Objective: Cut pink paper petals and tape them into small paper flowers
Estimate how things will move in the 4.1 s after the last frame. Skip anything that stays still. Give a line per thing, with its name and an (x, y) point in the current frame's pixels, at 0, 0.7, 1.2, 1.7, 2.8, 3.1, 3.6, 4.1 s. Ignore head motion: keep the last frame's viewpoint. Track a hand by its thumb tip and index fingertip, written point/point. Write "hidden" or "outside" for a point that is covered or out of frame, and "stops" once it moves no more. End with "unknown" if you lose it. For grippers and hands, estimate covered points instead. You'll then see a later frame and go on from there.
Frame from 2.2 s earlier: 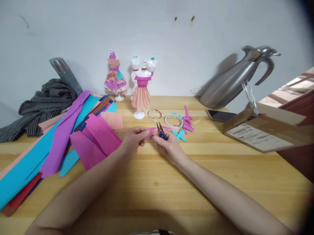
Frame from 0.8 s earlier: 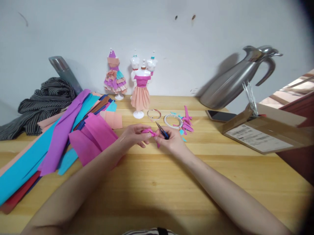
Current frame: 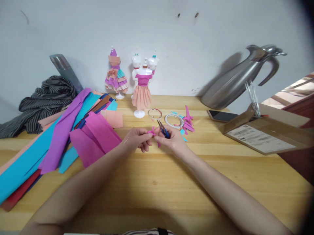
left hand: (156, 134)/(151, 141) (158, 140)/(152, 146) (155, 137)/(151, 141) (154, 138)/(152, 138) (151, 135)/(154, 134) (150, 131)/(153, 128) (149, 134)/(147, 134) (145, 130)/(144, 131)
right hand: (154, 136)/(156, 136) (154, 133)/(156, 135) (152, 136)/(155, 135) (154, 135)/(154, 133) (155, 135)/(154, 130) (152, 138)/(156, 140) (151, 136)/(153, 141) (164, 129)/(160, 130)

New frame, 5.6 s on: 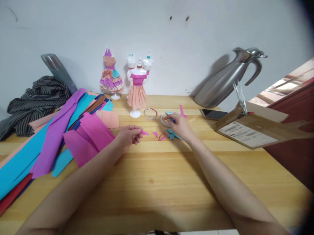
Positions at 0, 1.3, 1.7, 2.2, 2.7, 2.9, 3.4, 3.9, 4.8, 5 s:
blue thread snips: (170, 118) (147, 147) stops
pink paper petal piece: (145, 133) (140, 126) (141, 128) (142, 130) (144, 132) (145, 133) (146, 141) hidden hidden hidden
bunch of pink and blue paper scraps: (182, 121) (182, 121) (182, 119) (183, 117) (176, 111) (183, 110) (169, 134) (163, 144) (190, 121) (180, 125)
long pink paper strip: (182, 110) (182, 110) (182, 110) (175, 110) (171, 107) (179, 105) (156, 133) (144, 136) (142, 131) (142, 131)
left hand: (142, 131)/(142, 131) (138, 125)/(137, 125) (139, 126)/(138, 126) (140, 128)/(140, 128) (143, 130)/(141, 130) (142, 131)/(142, 131) (153, 131)/(150, 137) (148, 131)/(145, 138) stops
right hand: (167, 119)/(164, 122) (151, 123)/(148, 123) (183, 121)/(180, 119) (184, 118)/(181, 117) (173, 115)/(170, 112) (181, 110)/(181, 114) (163, 126)/(162, 131) (158, 136)/(157, 133) (182, 121)/(184, 123) (175, 126)/(173, 126)

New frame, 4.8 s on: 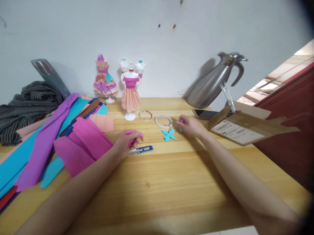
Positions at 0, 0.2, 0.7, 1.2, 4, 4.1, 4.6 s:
bunch of pink and blue paper scraps: (182, 121) (172, 125) (167, 122) hidden hidden hidden hidden
long pink paper strip: (134, 133) (135, 133) (135, 133) (134, 134) (148, 139) stops
left hand: (140, 133)/(139, 139) (141, 134)/(140, 139) (140, 134)/(139, 139) (141, 134)/(141, 139) (141, 117)/(141, 120) (141, 117)/(141, 118) (148, 127)/(149, 123)
right hand: (175, 122)/(178, 123) (169, 127)/(167, 127) (166, 124)/(165, 125) (176, 120)/(177, 119) unknown

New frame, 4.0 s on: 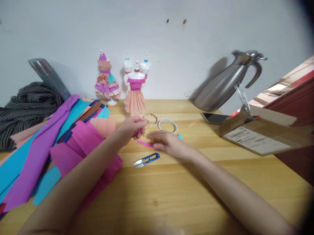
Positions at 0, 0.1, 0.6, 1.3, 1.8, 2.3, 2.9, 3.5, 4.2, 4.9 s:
pink paper petal piece: hidden hidden (149, 128) (156, 137) (151, 138) (156, 140) (159, 137) (162, 136) (161, 139) (161, 139)
turquoise paper flower: (180, 137) hidden hidden hidden (175, 144) (172, 152) stops
left hand: (148, 123)/(147, 127) (147, 123)/(148, 125) (156, 136)/(157, 130) (154, 134)/(154, 131) (152, 134)/(152, 133) (155, 139)/(156, 135) (158, 139)/(159, 134) (159, 139)/(160, 134) (157, 143)/(159, 138) (160, 141)/(156, 143)

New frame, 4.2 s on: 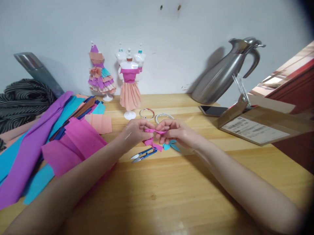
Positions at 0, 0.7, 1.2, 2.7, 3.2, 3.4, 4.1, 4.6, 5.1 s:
pink paper petal piece: (157, 132) (157, 132) (155, 126) (154, 130) (157, 131) (156, 131) (155, 129) (151, 129) (156, 130)
left hand: (153, 136)/(155, 130) (156, 133)/(152, 136) (157, 120)/(152, 133) (154, 126)/(153, 128) (155, 129)/(152, 132) (155, 129)/(152, 133) (156, 123)/(154, 133) (156, 133)/(154, 130) (154, 126)/(152, 130)
right hand: (159, 137)/(158, 132) (156, 131)/(161, 132) (158, 123)/(160, 130) (155, 131)/(154, 131) (156, 127)/(160, 132) (156, 125)/(160, 132) (156, 128)/(158, 133) (154, 131)/(157, 135) (153, 132)/(158, 134)

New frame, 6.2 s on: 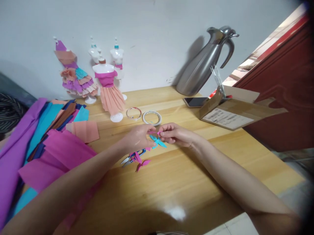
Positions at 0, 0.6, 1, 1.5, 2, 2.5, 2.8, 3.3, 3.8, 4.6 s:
pink paper petal piece: (159, 133) (162, 137) (160, 139) (158, 140) (159, 138) (160, 139) (160, 140) (160, 137) (159, 136) (159, 139)
left hand: (155, 144)/(157, 135) (158, 135)/(156, 139) (156, 138)/(155, 140) (154, 139)/(154, 141) (155, 138)/(154, 141) (154, 138)/(153, 140) (155, 140)/(155, 141) (157, 139)/(159, 138) (159, 136)/(159, 136) (156, 139)/(158, 138)

